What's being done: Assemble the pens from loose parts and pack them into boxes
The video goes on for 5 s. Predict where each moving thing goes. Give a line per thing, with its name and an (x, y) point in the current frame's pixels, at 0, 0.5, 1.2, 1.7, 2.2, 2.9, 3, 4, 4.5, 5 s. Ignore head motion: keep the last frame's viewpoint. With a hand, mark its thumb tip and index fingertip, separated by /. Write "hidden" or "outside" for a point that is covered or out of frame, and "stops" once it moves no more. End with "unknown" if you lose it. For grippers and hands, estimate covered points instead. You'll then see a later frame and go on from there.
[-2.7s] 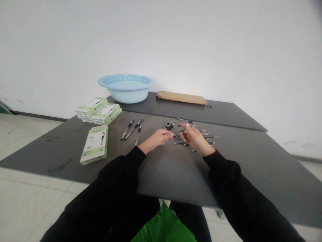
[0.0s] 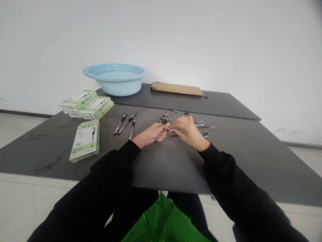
clear pen barrel with black grip: (171, 130) (168, 130) (170, 116) (174, 124) stops
thin pen ink refill: hidden hidden (185, 123) (204, 104) (210, 107) (210, 108) stops
left hand: (171, 124)/(168, 134) (171, 131)/(169, 135) (167, 127)/(170, 128) (168, 130)/(169, 132) (170, 132)/(171, 133) (170, 132)/(171, 133) (170, 132)/(171, 134) (168, 130)/(172, 132) (168, 130)/(172, 132) (169, 133)/(173, 134)
right hand: (171, 129)/(170, 133) (174, 128)/(171, 128) (190, 121)/(187, 122) (211, 106)/(204, 104) (216, 102)/(208, 108) (216, 103)/(208, 110) (216, 103)/(209, 110) (221, 106)/(213, 111) (222, 105)/(214, 111) (219, 105)/(213, 112)

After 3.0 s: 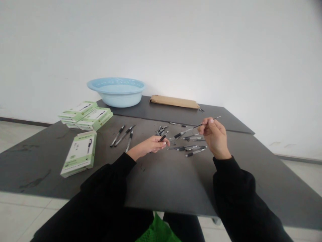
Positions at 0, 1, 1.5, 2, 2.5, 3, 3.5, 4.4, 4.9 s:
clear pen barrel with black grip: (158, 143) (157, 141) (157, 141) (158, 144) (158, 142) (158, 142) (160, 144) (149, 137) (149, 136)
clear pen barrel with black grip: (173, 138) (173, 137) (173, 137) (173, 138) (174, 138) (174, 138) (177, 140) (156, 121) (152, 129)
thin pen ink refill: (205, 123) (208, 124) (206, 124) (206, 125) (207, 125) (207, 125) (194, 131) hidden hidden
left hand: (168, 145)/(168, 147) (165, 143)/(170, 145) (165, 144)/(170, 146) (166, 146)/(170, 148) (166, 145)/(170, 147) (166, 145)/(171, 147) (168, 146)/(172, 149) (160, 130)/(158, 132) (162, 131)/(154, 140)
right hand: (210, 119)/(204, 125) (215, 122)/(208, 127) (216, 121)/(209, 126) (213, 121)/(208, 127) (214, 121)/(208, 126) (215, 121)/(210, 126) (198, 128)/(192, 134) (182, 126)/(181, 127) (183, 124)/(182, 125)

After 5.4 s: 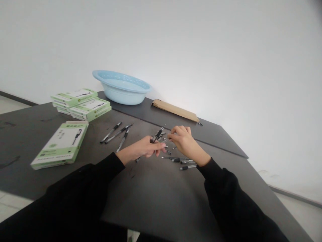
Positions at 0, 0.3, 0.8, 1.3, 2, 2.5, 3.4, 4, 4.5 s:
clear pen barrel with black grip: (150, 144) (150, 145) (149, 143) (154, 148) (156, 150) (157, 150) (156, 151) (156, 151) (153, 148)
clear pen barrel with black grip: (156, 137) (157, 139) (155, 135) (159, 144) (162, 146) (162, 147) (162, 148) (162, 148) (159, 142)
clear pen barrel with black grip: (168, 139) (165, 140) (166, 136) (175, 145) (183, 151) (183, 152) (183, 154) (184, 154) (183, 149)
thin pen ink refill: hidden hidden (182, 144) (202, 126) (203, 134) (208, 138) (210, 138) (210, 139) (199, 133)
left hand: (166, 143)/(164, 153) (166, 144)/(164, 150) (164, 144)/(163, 149) (168, 154)/(168, 156) (170, 158)/(170, 161) (170, 158)/(170, 161) (169, 159)/(169, 163) (170, 159)/(170, 163) (168, 152)/(168, 156)
right hand: (171, 139)/(168, 140) (176, 137)/(170, 132) (187, 143)/(185, 144) (201, 137)/(199, 134) (197, 141)/(195, 140) (199, 141)/(199, 142) (197, 143)/(197, 144) (200, 142)/(199, 144) (192, 144)/(189, 139)

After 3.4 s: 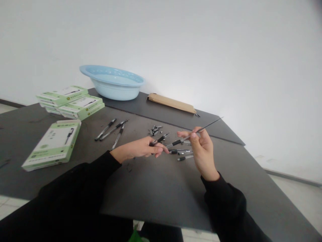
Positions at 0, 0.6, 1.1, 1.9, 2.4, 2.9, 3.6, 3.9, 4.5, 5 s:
clear pen barrel with black grip: (152, 145) (152, 145) (148, 142) (145, 136) (146, 141) (146, 141) (147, 141) (145, 137) stops
clear pen barrel with black grip: (157, 141) (157, 141) (154, 135) (152, 130) (153, 135) (154, 136) (153, 135) (152, 127) stops
clear pen barrel with black grip: (172, 144) (172, 143) (169, 137) (165, 132) (166, 137) (167, 138) (167, 137) (164, 135) (159, 136) (158, 137)
thin pen ink refill: (205, 127) (205, 128) (194, 123) hidden hidden hidden hidden hidden hidden hidden
small silver pen tip: hidden hidden hidden (165, 139) (185, 129) (182, 129) (179, 132) (177, 131) (173, 133) (172, 134)
left hand: (165, 151)/(166, 156) (166, 151)/(167, 155) (163, 144)/(165, 148) (160, 139)/(160, 144) (162, 144)/(161, 148) (163, 145)/(162, 148) (163, 144)/(162, 148) (161, 134)/(159, 141) (161, 134)/(155, 139) (159, 137)/(158, 141)
right hand: (192, 133)/(192, 134) (195, 132)/(194, 134) (187, 134)/(184, 130) (165, 139)/(164, 140) (188, 127)/(185, 125) (186, 128)/(184, 129) (180, 130)/(177, 132) (179, 130)/(176, 132) (175, 131)/(173, 134) (173, 132)/(171, 135)

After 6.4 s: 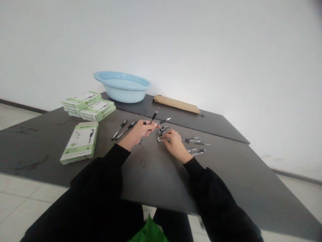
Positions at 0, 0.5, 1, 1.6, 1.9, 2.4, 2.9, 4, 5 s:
clear pen barrel with black grip: (144, 128) (148, 131) (153, 134) (154, 137) hidden hidden hidden hidden hidden
clear pen barrel with black grip: (152, 120) (157, 126) (160, 132) (162, 135) (162, 135) stops
clear pen barrel with black grip: (159, 124) (162, 130) (165, 136) (167, 139) (165, 138) (166, 137) (166, 138) stops
small silver pen tip: (169, 119) (173, 127) (175, 134) (177, 138) (174, 136) hidden hidden hidden hidden
small silver pen tip: (160, 139) (158, 141) (180, 126) (177, 130) (176, 131) (174, 132) stops
left hand: (159, 126)/(159, 130) (162, 131)/(158, 137) (165, 136)/(163, 140) (167, 139)/(161, 145) (166, 138)/(156, 143) stops
right hand: (164, 140)/(161, 138) (160, 142)/(159, 142) (181, 128)/(179, 127) (178, 130)/(176, 131) (178, 133)/(176, 133) (174, 132)/(174, 134) (172, 134)/(173, 132) (174, 135)/(175, 133) (174, 134)/(176, 137)

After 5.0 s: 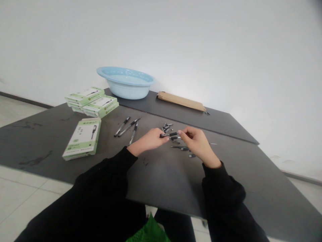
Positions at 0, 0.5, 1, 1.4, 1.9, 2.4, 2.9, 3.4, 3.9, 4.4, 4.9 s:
clear pen barrel with black grip: (167, 135) (166, 135) (157, 123) (158, 124) (162, 130) hidden hidden hidden hidden hidden hidden
clear pen barrel with black grip: (170, 138) hidden hidden hidden hidden (162, 132) stops
small silver pen tip: (179, 133) (178, 133) (168, 117) (170, 119) hidden hidden hidden hidden hidden hidden hidden
small silver pen tip: hidden hidden (161, 141) (162, 140) (173, 128) (167, 132) (168, 129) (167, 130) (165, 133) (168, 130) (165, 134)
left hand: (170, 139)/(161, 142) (168, 137)/(162, 142) (156, 125)/(155, 130) (157, 126)/(156, 130) (161, 133)/(160, 136) (162, 133)/(161, 136) (162, 133)/(161, 136) (163, 133)/(161, 136) (161, 134)/(162, 135) (162, 133)/(161, 137) (161, 136)/(161, 136)
right hand: (179, 133)/(180, 135) (177, 132)/(179, 135) (169, 137)/(167, 136) (163, 141)/(160, 143) (176, 127)/(174, 127) (168, 132)/(166, 132) (170, 131)/(168, 130) (168, 131)/(166, 130) (166, 133)/(164, 133) (170, 131)/(169, 131) (165, 135)/(163, 134)

